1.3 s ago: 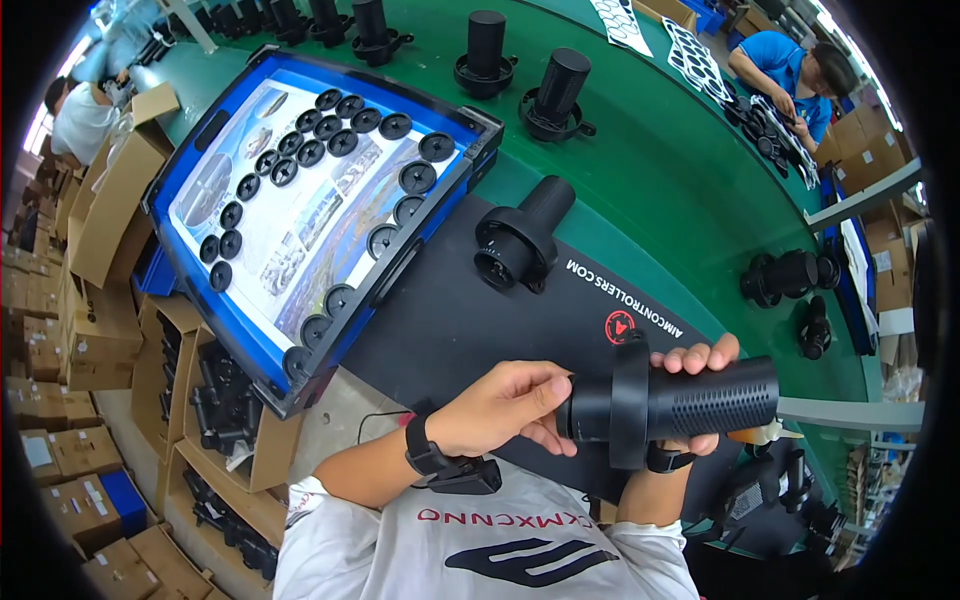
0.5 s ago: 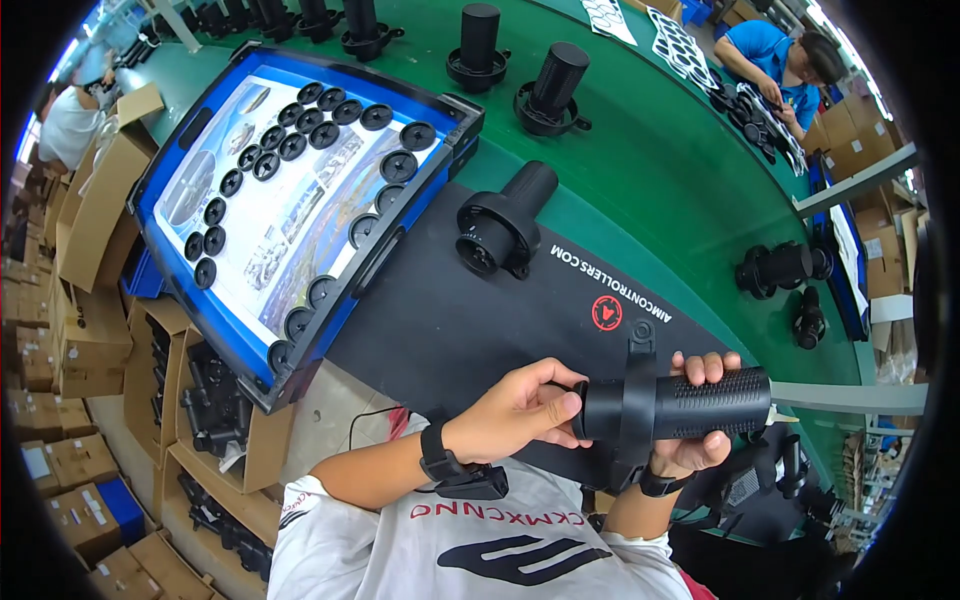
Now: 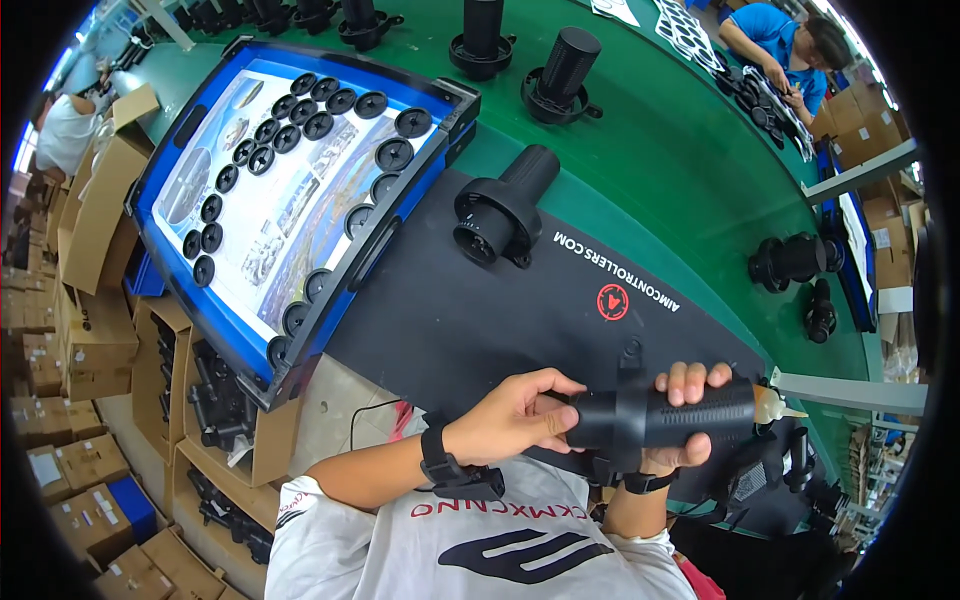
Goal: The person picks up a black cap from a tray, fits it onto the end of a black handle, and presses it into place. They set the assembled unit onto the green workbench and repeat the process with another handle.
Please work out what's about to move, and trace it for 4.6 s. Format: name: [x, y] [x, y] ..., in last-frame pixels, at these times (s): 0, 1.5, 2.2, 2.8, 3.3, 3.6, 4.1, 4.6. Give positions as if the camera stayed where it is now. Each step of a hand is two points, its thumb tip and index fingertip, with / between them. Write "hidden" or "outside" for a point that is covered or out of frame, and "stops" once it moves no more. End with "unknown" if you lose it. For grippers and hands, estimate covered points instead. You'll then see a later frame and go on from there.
black perforated handle: [657, 418] [806, 288] [806, 288] [806, 288] [806, 288] [806, 288] hidden hidden
black perforated handle: [561, 78] [619, 102] [685, 395] [664, 432] [670, 458] [647, 479] [666, 423] [755, 205]
round black cap: [297, 318] [310, 412] [566, 392] [584, 428] [585, 435] [571, 455] hidden hidden
left hand: [575, 410]/[588, 390] [324, 439]/[299, 376] [567, 415]/[595, 366] [597, 459]/[619, 407] [597, 436]/[611, 405] [585, 442]/[602, 431] [463, 465]/[487, 425] [292, 365]/[294, 343]
right hand: [695, 439]/[718, 372] [617, 90]/[635, 82] [722, 397]/[703, 359] [710, 449]/[703, 401] [686, 499]/[727, 439] [635, 531]/[700, 483] [657, 430]/[702, 394] [760, 177]/[771, 174]

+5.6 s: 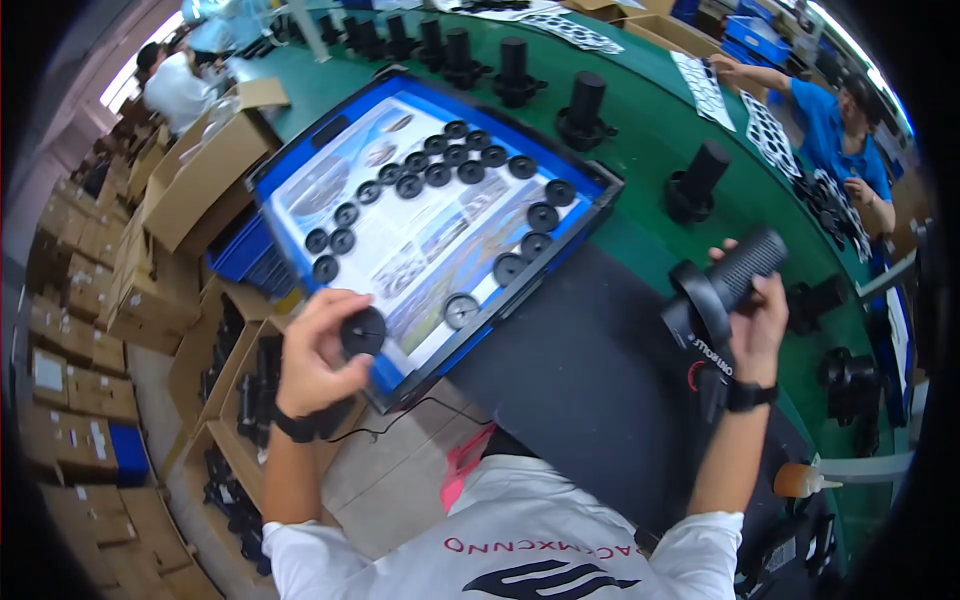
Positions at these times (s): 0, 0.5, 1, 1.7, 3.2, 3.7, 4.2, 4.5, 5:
black perforated handle: [723, 288] [699, 449] [693, 461] [718, 457] [694, 469] [727, 468] [816, 370] [830, 327] [799, 324]
black perforated handle: [696, 181] [696, 181] [696, 181] [696, 181] [696, 181] [696, 181] [696, 181] [696, 181] [763, 243]
round black cap: [362, 331] [596, 458] [625, 466] [634, 439] [638, 462] hidden hidden hidden hidden
round black cap: [461, 312] [461, 312] [461, 312] [461, 312] [461, 312] [461, 312] [461, 312] [464, 309] [424, 278]
left hand: [375, 365]/[375, 303] [597, 481]/[611, 413] [621, 492]/[633, 427] [623, 481]/[641, 422] [633, 492]/[648, 441] [638, 481]/[646, 419] [474, 401]/[478, 355] [446, 330]/[459, 292] [429, 312]/[429, 267]
right hand: [751, 269]/[742, 234] [771, 445]/[755, 391] [759, 463]/[743, 427] [778, 468]/[762, 425] [747, 475]/[735, 439] [736, 477]/[772, 445] [817, 363]/[831, 347] [834, 292]/[855, 288] [745, 229]/[767, 228]

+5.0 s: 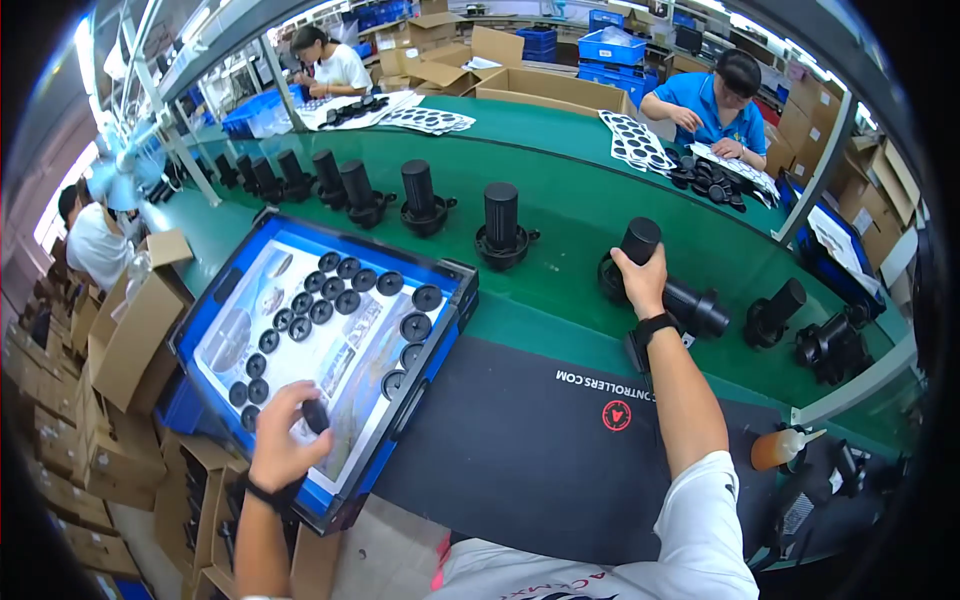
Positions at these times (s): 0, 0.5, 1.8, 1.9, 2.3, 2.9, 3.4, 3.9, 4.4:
black perforated handle: [631, 259] [711, 455] [654, 489] [655, 488] [652, 488] [684, 488] [699, 306] [691, 269] [691, 269]
black perforated handle: [502, 228] [502, 228] [502, 228] [502, 228] [502, 228] [502, 228] [502, 228] [502, 228] [608, 265]
round black cap: [315, 415] [566, 498] [590, 516] [591, 514] [586, 507] hidden hidden hidden hidden
round black cap: [394, 385] [394, 385] [394, 385] [394, 385] [394, 385] [394, 385] [394, 385] [397, 381] [364, 468]
left hand: [331, 441]/[319, 403] [572, 514]/[573, 465] [596, 544]/[594, 486] [597, 542]/[594, 485] [593, 535]/[588, 485] [562, 532]/[548, 470] [402, 542]/[379, 493] [390, 394]/[391, 375] [382, 484]/[363, 423]
right hand: [615, 251]/[642, 237] [736, 456]/[741, 383] [719, 478]/[695, 446] [718, 478]/[694, 446] [705, 481]/[689, 451] [666, 504]/[699, 453] [694, 297]/[706, 275] [661, 236]/[699, 210] [643, 251]/[628, 235]

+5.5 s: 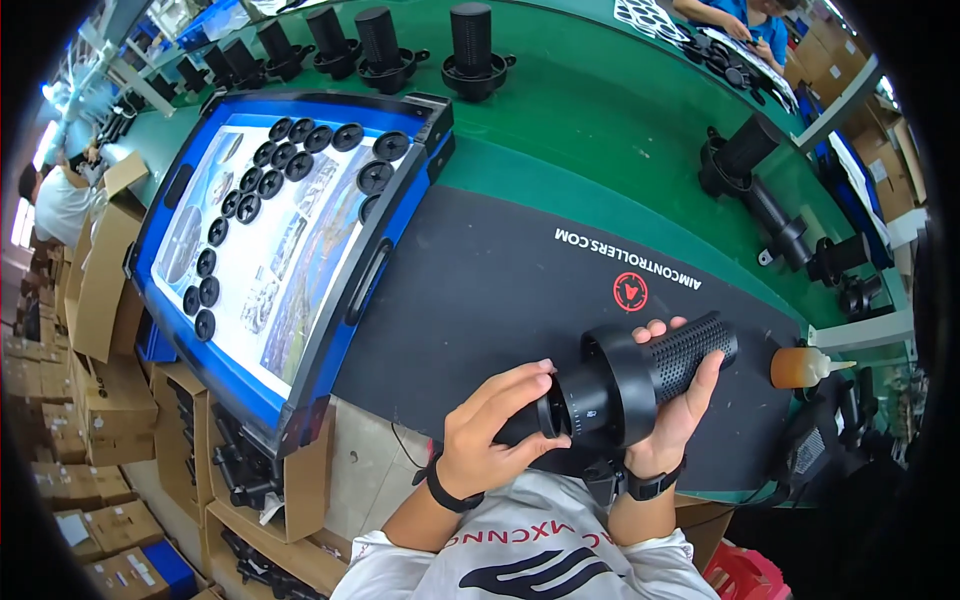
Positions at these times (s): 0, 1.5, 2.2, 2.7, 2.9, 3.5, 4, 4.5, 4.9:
black perforated handle: [645, 376] [667, 387] [681, 471] [686, 422] [687, 427] [694, 420] [695, 418] [704, 407] [696, 407]
round black cap: [550, 408] [571, 405] [590, 480] [596, 437] [600, 443] [608, 451] [615, 446] [606, 434] [601, 430]
left hand: [566, 439]/[545, 374] [578, 440]/[570, 376] [587, 460]/[610, 481] [601, 463]/[602, 405] [600, 475]/[603, 411] [608, 485]/[615, 418] [617, 490]/[613, 414] [604, 483]/[608, 403] [606, 481]/[602, 398]
right hand: [720, 356]/[680, 321] [726, 390]/[706, 338] [703, 522]/[733, 457] [750, 452]/[751, 361] [746, 451]/[750, 373] [766, 417]/[746, 366] [766, 413]/[743, 359] [782, 397]/[745, 346] [779, 377]/[737, 348]

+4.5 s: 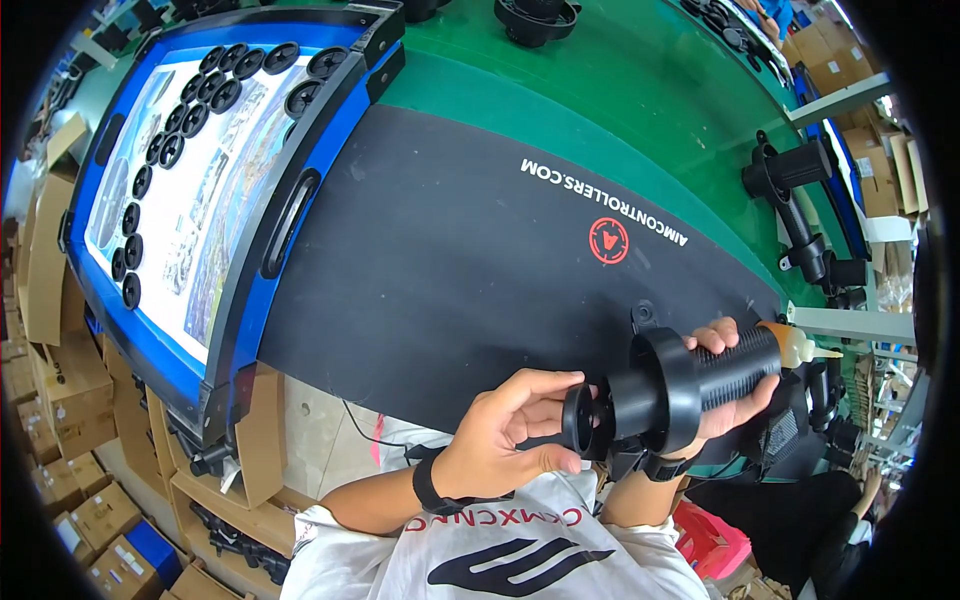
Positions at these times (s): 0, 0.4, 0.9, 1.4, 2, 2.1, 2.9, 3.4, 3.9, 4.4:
black perforated handle: [686, 385] [676, 383] [672, 386] [666, 389] [663, 388] [666, 377] [797, 201] stops
black perforated handle: [535, 16] [535, 16] [535, 16] [535, 16] [535, 16] [535, 16] [535, 16] [771, 81] [741, 186] [654, 180]
round black cap: [275, 144] [275, 144] [275, 144] [275, 144] [275, 144] [275, 144] [295, 103] [126, 210] [609, 497] outside
left hand: [573, 473]/[579, 377] [575, 469]/[573, 371] [588, 463]/[580, 379] [588, 456]/[574, 377] [489, 463]/[476, 379] [468, 476]/[456, 391] [320, 156]/[319, 112] [209, 248]/[180, 128] [527, 419]/[598, 274] [436, 557]/[367, 360]
right hand: [772, 387]/[737, 322] [769, 362]/[727, 323] [770, 363]/[724, 329] [759, 383]/[724, 334] [664, 407]/[716, 344] [652, 394]/[699, 334] [630, 30]/[680, 2] [791, 69]/[766, 28] [860, 150]/[797, 67] [806, 106]/[717, 35]

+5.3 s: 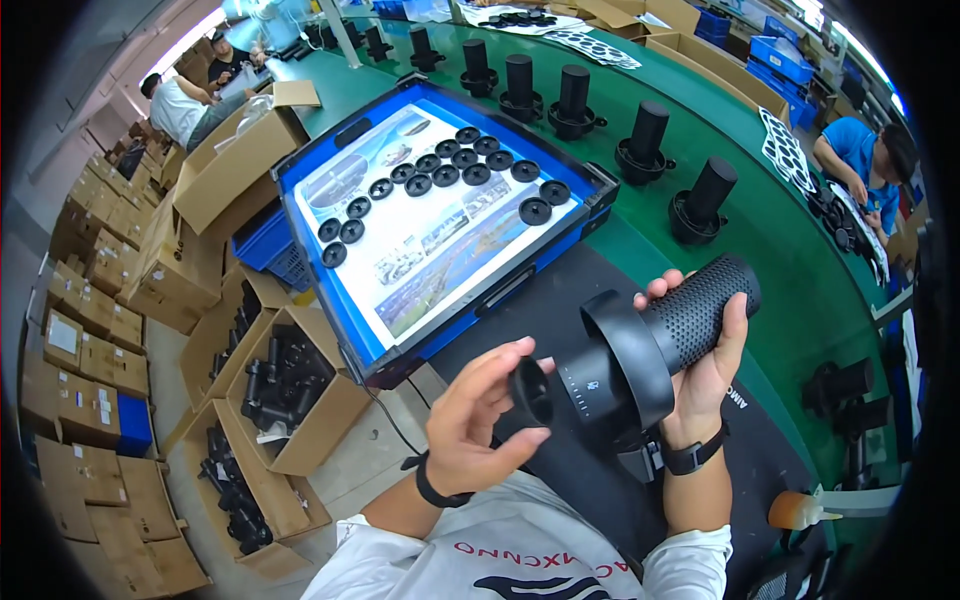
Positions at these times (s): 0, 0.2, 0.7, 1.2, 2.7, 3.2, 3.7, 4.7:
black perforated handle: [654, 348] [653, 344] [643, 344] [616, 358] [746, 456] [842, 385] [838, 328] [838, 328]
black perforated handle: [701, 201] [701, 201] [701, 201] [701, 201] [701, 201] [701, 201] [701, 201] [771, 366]
round black cap: [531, 393] [556, 391] [551, 383] hidden hidden hidden hidden hidden
round black cap: [534, 211] [534, 211] [534, 211] [534, 211] [534, 211] [534, 211] [534, 211] [666, 398]
blue tray with paper liner: [430, 225] [430, 225] [430, 225] [430, 225] [430, 202] [419, 199] stops
left hand: [540, 433]/[516, 358] [562, 428]/[550, 367] [564, 416]/[552, 367] [558, 416]/[539, 372] [405, 318]/[403, 293] [519, 353]/[525, 328] [469, 216]/[463, 182] [674, 417]/[684, 351]
right hand: [748, 294]/[687, 273] [750, 292]/[686, 276] [727, 295]/[664, 281] [704, 303]/[653, 293] [734, 451]/[767, 421] [843, 380]/[847, 376] [843, 300]/[877, 302] [825, 369]/[792, 342]

